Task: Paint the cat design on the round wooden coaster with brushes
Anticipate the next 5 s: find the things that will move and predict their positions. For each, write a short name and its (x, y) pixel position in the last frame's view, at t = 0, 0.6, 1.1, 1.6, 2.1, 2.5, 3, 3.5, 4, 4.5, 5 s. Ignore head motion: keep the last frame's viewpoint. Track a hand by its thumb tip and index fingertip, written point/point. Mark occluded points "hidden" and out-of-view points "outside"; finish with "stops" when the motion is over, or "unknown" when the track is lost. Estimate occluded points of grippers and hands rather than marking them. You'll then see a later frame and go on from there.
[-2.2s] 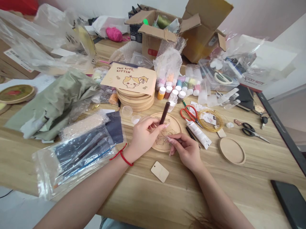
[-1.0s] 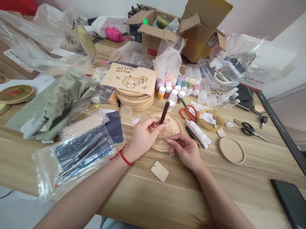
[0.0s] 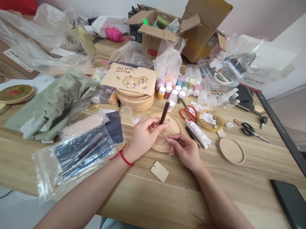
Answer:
metal tweezers: (173, 140) (173, 140) (173, 140) (173, 141) (173, 141) (173, 141) (177, 135) (180, 137) (179, 138) (177, 138) (176, 138)
right hand: (169, 139)/(167, 139) (169, 140)/(167, 140) (168, 140)/(167, 141) (169, 140)/(168, 140) (168, 140)/(167, 141) (169, 140)/(168, 142) (178, 136)/(177, 136) (182, 136)/(181, 137) (178, 138)/(177, 139) stops

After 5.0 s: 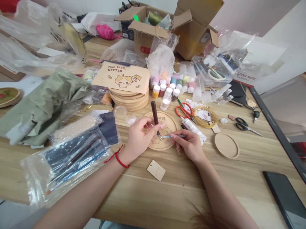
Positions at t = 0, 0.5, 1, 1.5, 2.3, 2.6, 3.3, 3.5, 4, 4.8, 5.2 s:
palette knife with dark wooden handle: (155, 118) (156, 118) (157, 119) (156, 118) (159, 117) (163, 117) (165, 117) stops
left hand: (162, 125)/(157, 124) (162, 126)/(157, 124) (163, 127)/(159, 127) (163, 126)/(158, 126) (165, 125)/(160, 124) (167, 126)/(163, 124) (169, 126)/(165, 124) (169, 126)/(165, 124) (169, 127)/(164, 125) stops
right hand: (171, 135)/(171, 136) (172, 134)/(172, 135) (173, 134)/(172, 135) (173, 135)/(171, 136) (182, 125)/(177, 132) (181, 125)/(177, 132) (181, 125)/(177, 131) (181, 125)/(177, 132) (179, 126)/(175, 132) (177, 128)/(176, 134) (177, 128)/(176, 134)

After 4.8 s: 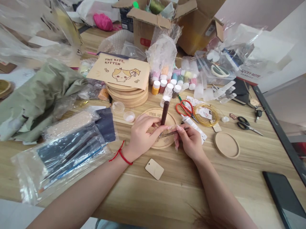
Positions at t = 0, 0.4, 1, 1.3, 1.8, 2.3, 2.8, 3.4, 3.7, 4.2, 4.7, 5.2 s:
palette knife with dark wooden handle: (164, 117) (164, 117) (163, 117) (164, 117) (162, 115) (161, 115) (159, 114) stops
left hand: (168, 127)/(162, 124) (168, 127)/(162, 125) (167, 127)/(162, 124) (168, 126)/(162, 123) (166, 125)/(161, 124) (166, 124)/(159, 123) (164, 124)/(158, 123) stops

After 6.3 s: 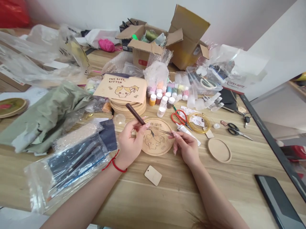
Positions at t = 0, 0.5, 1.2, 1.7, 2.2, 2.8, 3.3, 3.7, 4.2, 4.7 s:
palette knife with dark wooden handle: (139, 118) (104, 110) (109, 114) (126, 117) (177, 151) (187, 142) stops
metal tweezers: (171, 134) (182, 130) (183, 136) (181, 135) (187, 137) hidden hidden hidden hidden hidden
left hand: (146, 126)/(143, 121) (119, 116)/(116, 110) (121, 119)/(118, 111) (133, 124)/(133, 119) (162, 151)/(171, 144) (108, 115)/(107, 117) (123, 118)/(120, 121) (123, 117)/(124, 122) (125, 118)/(125, 121) (125, 118)/(123, 117)
right hand: (175, 134)/(171, 133) (183, 133)/(183, 129) (179, 134)/(179, 136) (178, 135)/(179, 132) (169, 151)/(168, 133) (186, 140)/(179, 136) (187, 138)/(180, 136) stops

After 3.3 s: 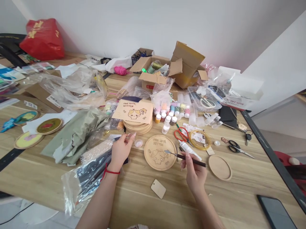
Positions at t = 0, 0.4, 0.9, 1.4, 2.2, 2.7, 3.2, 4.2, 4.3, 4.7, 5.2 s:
left hand: (135, 136)/(132, 137) (134, 135)/(135, 138) (136, 136)/(136, 137) (136, 136)/(134, 134) (141, 141)/(141, 140) (140, 142)/(142, 140) (140, 142)/(142, 140) (145, 144)/(145, 137) stops

